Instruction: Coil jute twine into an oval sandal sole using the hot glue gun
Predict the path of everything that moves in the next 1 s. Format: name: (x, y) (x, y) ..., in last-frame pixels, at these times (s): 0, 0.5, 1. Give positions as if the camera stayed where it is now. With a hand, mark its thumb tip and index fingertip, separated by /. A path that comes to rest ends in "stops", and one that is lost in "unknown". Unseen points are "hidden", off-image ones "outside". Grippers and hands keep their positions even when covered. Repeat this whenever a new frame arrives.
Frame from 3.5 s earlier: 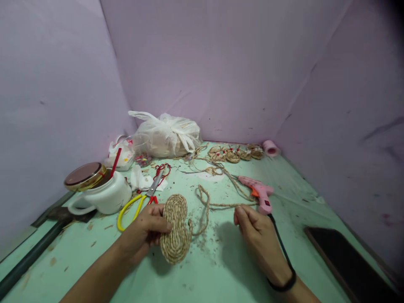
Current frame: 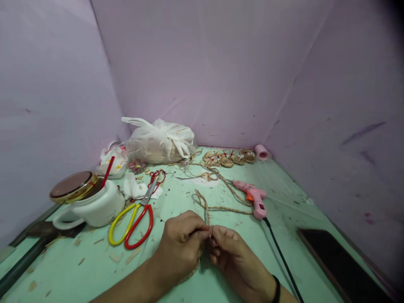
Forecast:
left hand: (205, 230)/(211, 242) (199, 252)/(213, 262) (178, 223)/(181, 233)
right hand: (212, 229)/(211, 242) (213, 245)/(215, 256) (225, 221)/(235, 239)

